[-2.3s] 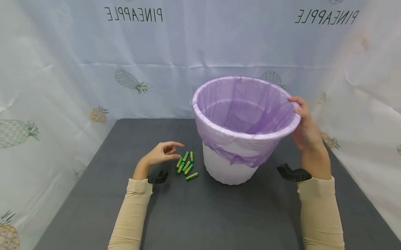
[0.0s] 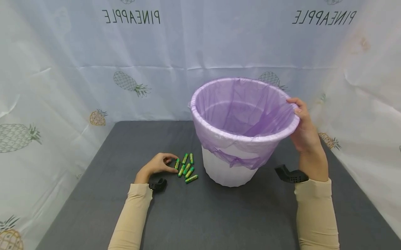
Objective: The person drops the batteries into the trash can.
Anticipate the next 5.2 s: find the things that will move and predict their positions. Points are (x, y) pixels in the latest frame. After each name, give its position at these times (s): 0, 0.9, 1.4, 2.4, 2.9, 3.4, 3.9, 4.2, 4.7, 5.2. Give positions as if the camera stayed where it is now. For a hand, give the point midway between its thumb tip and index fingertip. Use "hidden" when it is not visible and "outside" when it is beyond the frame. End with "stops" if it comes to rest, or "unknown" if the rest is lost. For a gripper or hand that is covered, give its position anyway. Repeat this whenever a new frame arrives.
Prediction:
green and yellow battery: (177, 164) (175, 153) (173, 141) (171, 120) (174, 112) (183, 105) (195, 103) (197, 102) (199, 102) hidden
left hand: (177, 168) (175, 156) (172, 144) (170, 123) (174, 115) (184, 108) (196, 106) (197, 106) stops

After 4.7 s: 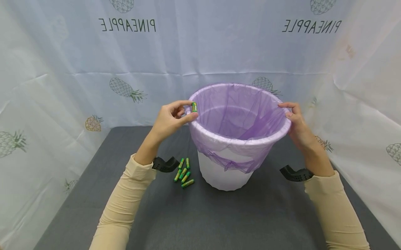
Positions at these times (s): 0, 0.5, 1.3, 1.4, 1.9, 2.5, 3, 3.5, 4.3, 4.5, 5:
left hand: (196, 110) (194, 109) (179, 125) (178, 128) (177, 143) (174, 152) (176, 158) (179, 161) stops

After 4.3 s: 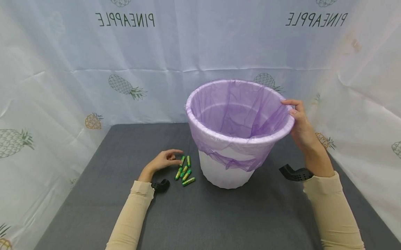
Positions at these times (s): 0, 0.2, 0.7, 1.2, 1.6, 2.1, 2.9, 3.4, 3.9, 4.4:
green and yellow battery: (182, 161) (182, 161) (181, 159) (181, 158) (180, 156) (180, 146) (174, 129) (171, 121) (171, 111) (179, 106)
left hand: (181, 159) (181, 161) (181, 161) (181, 161) (180, 158) (179, 148) (174, 132) (170, 123) (170, 114) (177, 109)

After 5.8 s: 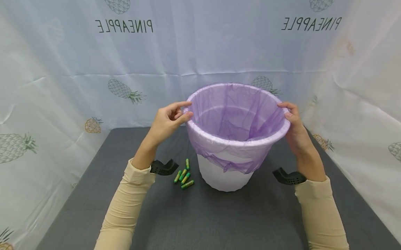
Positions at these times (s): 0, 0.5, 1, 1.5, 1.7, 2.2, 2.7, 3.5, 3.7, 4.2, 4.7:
left hand: (191, 110) (184, 115) (180, 131) (177, 145) (179, 154) (177, 162) (176, 167) (174, 177) (175, 178) (176, 180) (178, 180)

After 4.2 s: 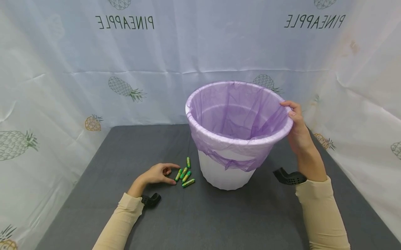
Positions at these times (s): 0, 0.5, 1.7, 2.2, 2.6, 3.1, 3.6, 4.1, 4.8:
green and yellow battery: (179, 174) (179, 175) (178, 168) (175, 158) (173, 152) (172, 145) (171, 135) (170, 127) (174, 118)
left hand: (177, 178) (179, 178) (177, 172) (174, 162) (172, 155) (171, 149) (170, 138) (169, 131) (173, 122)

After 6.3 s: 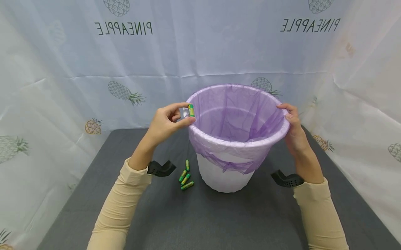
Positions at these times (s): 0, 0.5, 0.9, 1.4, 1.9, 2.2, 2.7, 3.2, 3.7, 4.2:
left hand: (191, 115) (193, 115) (190, 116) (174, 125) (174, 138) (175, 144) (182, 152) (185, 160) (187, 165) (188, 166)

